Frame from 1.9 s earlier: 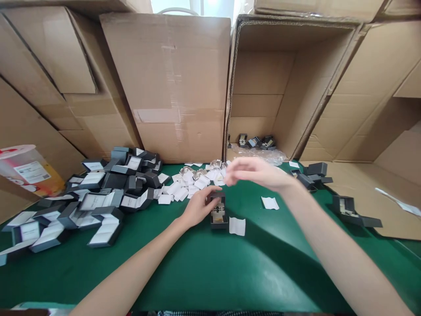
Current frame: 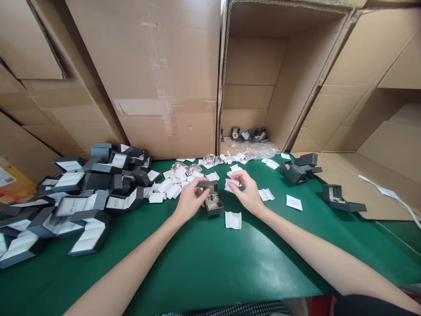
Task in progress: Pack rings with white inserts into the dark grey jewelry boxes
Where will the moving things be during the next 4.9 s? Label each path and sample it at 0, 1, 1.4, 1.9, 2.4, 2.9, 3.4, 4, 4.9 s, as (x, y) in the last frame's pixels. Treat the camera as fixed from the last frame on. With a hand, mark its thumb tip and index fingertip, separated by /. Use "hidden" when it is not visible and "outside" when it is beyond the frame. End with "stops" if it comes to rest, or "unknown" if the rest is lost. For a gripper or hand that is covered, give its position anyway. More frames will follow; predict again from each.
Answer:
dark grey jewelry box: (212, 199) (218, 201) (218, 202) (216, 197) (218, 199) (221, 202) (222, 200) (221, 199) (220, 197)
white lid liner insert: (232, 184) (225, 195) (223, 193) (235, 180) (231, 181) (223, 198) (223, 199) (221, 198) (219, 196)
left hand: (210, 189)/(209, 182) (219, 195)/(220, 199) (215, 191)/(217, 197) (210, 189)/(213, 185) (213, 194)/(214, 179) (217, 195)/(218, 179) (227, 214)/(221, 181) (227, 213)/(223, 181) (226, 210)/(222, 180)
right hand: (230, 182)/(230, 179) (230, 193)/(228, 195) (224, 199)/(222, 189) (235, 184)/(235, 181) (232, 186)/(232, 182) (228, 194)/(227, 192) (227, 196)/(229, 193) (225, 200)/(226, 203) (225, 201)/(223, 205)

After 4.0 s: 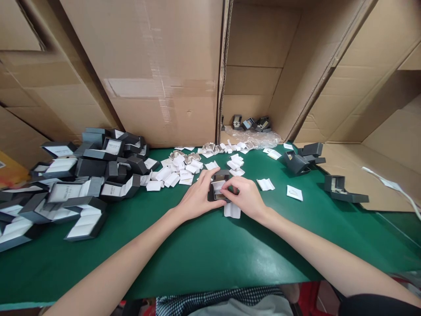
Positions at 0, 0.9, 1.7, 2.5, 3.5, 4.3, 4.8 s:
dark grey jewelry box: (220, 188) (219, 186) (214, 185) (214, 189) (215, 190) (209, 183) (209, 182)
white lid liner insert: (220, 187) (217, 185) (215, 185) (216, 186) (214, 187) (208, 180) (208, 180)
left hand: (225, 202)/(222, 170) (224, 199)/(221, 169) (214, 183)/(214, 174) (209, 185)/(209, 185) (212, 192)/(216, 178) (205, 186)/(207, 167) (207, 185)/(207, 168)
right hand: (224, 189)/(225, 192) (223, 190)/(222, 194) (221, 195)/(217, 198) (219, 189)/(216, 186) (239, 169)/(235, 163) (240, 175)/(240, 166) (238, 179)/(231, 174)

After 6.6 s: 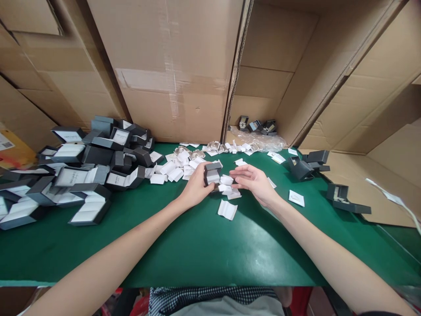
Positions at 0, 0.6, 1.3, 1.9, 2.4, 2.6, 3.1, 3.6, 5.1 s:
dark grey jewelry box: (212, 176) (214, 176) (215, 177) (220, 177) (221, 178) (222, 179) (221, 180) (222, 178) (227, 180)
white ring cushion insert: (226, 183) (226, 181) (246, 165) (227, 183) (224, 185) (223, 186) (220, 187) (222, 185) (226, 189)
left hand: (213, 183)/(214, 166) (213, 181)/(213, 165) (212, 180)/(211, 164) (212, 180)/(217, 166) (213, 181)/(219, 167) (213, 181)/(219, 168) (214, 181)/(218, 169) (213, 183)/(215, 167) (219, 189)/(222, 191)
right hand: (235, 179)/(237, 172) (229, 189)/(227, 176) (243, 172)/(249, 161) (230, 189)/(226, 182) (229, 191)/(222, 188) (231, 191)/(221, 189) (226, 193)/(220, 191) (231, 187)/(227, 185) (228, 184)/(223, 184)

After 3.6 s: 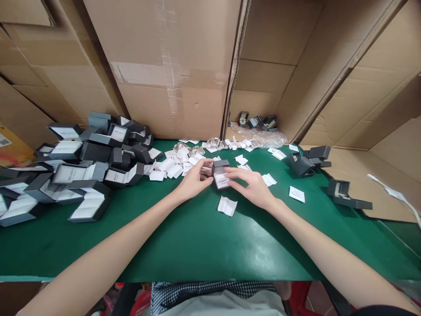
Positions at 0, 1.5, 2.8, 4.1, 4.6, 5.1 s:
left hand: (213, 179)/(215, 163) (219, 186)/(222, 188) (219, 184)/(221, 184) (220, 183)/(228, 177) stops
right hand: (231, 183)/(226, 181) (227, 181)/(222, 180) (237, 174)/(231, 174) (235, 177)/(236, 183) (234, 178)/(232, 182) (236, 176)/(236, 178)

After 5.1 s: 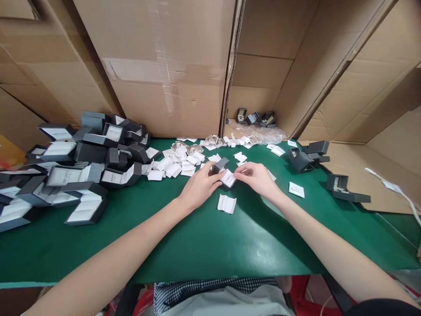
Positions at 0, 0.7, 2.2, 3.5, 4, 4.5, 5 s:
left hand: (220, 182)/(225, 176) (220, 182)/(225, 177) (217, 177)/(223, 175) (217, 176)/(221, 173) (211, 176)/(219, 170) (217, 174)/(220, 173) (217, 175)/(220, 173)
right hand: (236, 174)/(236, 175) (235, 175)/(235, 179) (226, 175)/(224, 178) (226, 182)/(224, 187) (243, 166)/(238, 168) (261, 159)/(265, 155) (249, 151)/(245, 149)

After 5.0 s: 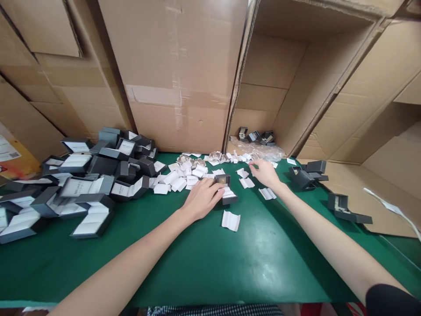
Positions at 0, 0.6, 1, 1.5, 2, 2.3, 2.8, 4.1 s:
white folded insert: (254, 164) (250, 174) (249, 176) (248, 179) (251, 170) (237, 181) (237, 185) (224, 187)
left hand: (223, 190)/(225, 188) (221, 188)/(224, 190) (219, 189)/(222, 193) (216, 188)/(223, 189) (217, 188)/(225, 186) (215, 187)/(225, 185) (216, 188)/(225, 182) (215, 190)/(225, 178)
right hand: (252, 167)/(248, 165) (250, 176)/(250, 173) (251, 180)/(247, 174) (247, 180)/(242, 179) (251, 171)/(250, 165) (243, 177)/(240, 171) (239, 180)/(234, 179) (230, 187)/(227, 188)

